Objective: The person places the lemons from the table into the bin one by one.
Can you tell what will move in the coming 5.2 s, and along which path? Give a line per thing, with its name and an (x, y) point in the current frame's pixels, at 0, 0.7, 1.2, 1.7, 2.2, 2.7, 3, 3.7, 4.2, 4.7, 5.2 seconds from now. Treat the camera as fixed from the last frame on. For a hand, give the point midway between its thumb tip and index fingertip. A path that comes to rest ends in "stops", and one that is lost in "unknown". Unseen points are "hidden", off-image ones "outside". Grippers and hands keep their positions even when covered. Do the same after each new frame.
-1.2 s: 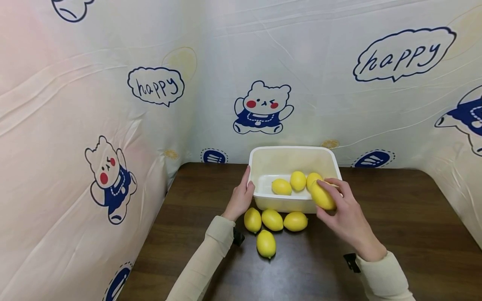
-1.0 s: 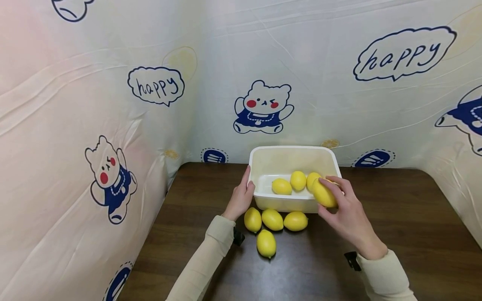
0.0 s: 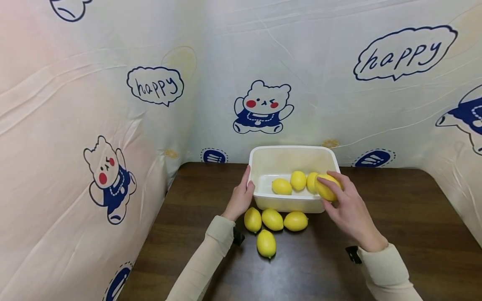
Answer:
yellow lemon: (327, 187) (325, 186) (326, 186) (327, 184) (326, 186) (327, 185) (301, 193) stops
right hand: (314, 191) (314, 192) (315, 191) (315, 190) (314, 191) (316, 190) (316, 191) (313, 193) (310, 194) (305, 197) (291, 208)

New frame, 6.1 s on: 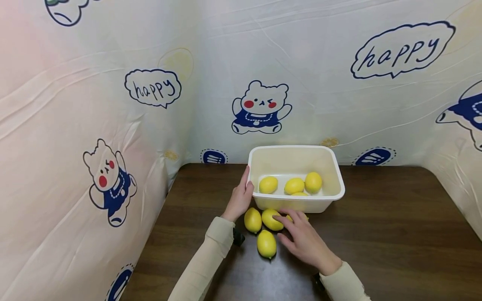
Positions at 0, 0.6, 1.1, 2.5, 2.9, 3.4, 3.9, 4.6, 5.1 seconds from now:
yellow lemon: (267, 244) (267, 244) (266, 246) (269, 252) (270, 253) (271, 255) (272, 256) (272, 255) (273, 252)
right hand: (269, 227) (258, 239) (254, 242) (254, 256) (255, 258) (257, 260) (260, 260) stops

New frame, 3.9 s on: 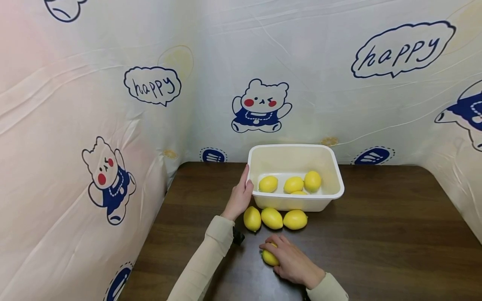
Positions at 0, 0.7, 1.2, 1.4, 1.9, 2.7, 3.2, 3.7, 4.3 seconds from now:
yellow lemon: (271, 255) (272, 253) (272, 250) (273, 249) (273, 245) (274, 242) (275, 237) (277, 235) (280, 229)
right hand: (260, 258) (259, 259) (260, 256) (260, 254) (259, 251) (261, 247) (261, 243) (262, 242) (267, 236)

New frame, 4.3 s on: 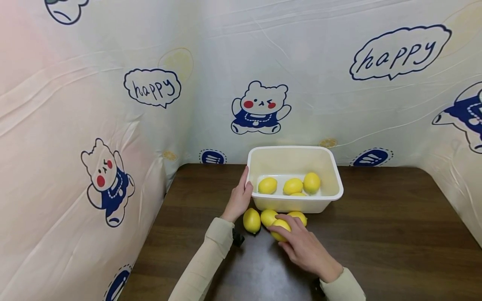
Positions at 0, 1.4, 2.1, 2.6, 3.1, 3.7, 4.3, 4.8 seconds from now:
yellow lemon: (280, 230) (289, 216) (295, 210) (304, 201) (311, 194) (319, 188) stops
right hand: (267, 237) (275, 222) (281, 214) (290, 205) (297, 199) (304, 194) (306, 192) (308, 189)

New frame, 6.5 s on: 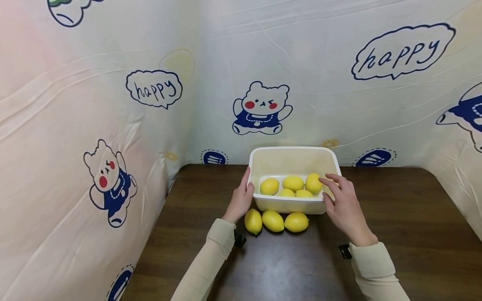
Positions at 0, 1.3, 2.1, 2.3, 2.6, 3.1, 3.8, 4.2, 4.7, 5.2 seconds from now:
left hand: (244, 175) (243, 175) (244, 175) (244, 175) (244, 174) (244, 173) (239, 177) (227, 191) (237, 205) (251, 219)
right hand: (316, 188) (329, 181) (334, 178) stops

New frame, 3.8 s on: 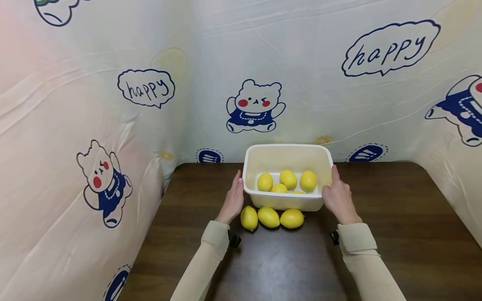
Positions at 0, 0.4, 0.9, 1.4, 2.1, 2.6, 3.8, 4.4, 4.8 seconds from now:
left hand: (234, 175) (222, 189) (232, 203) (247, 216) (249, 219) (246, 221) stops

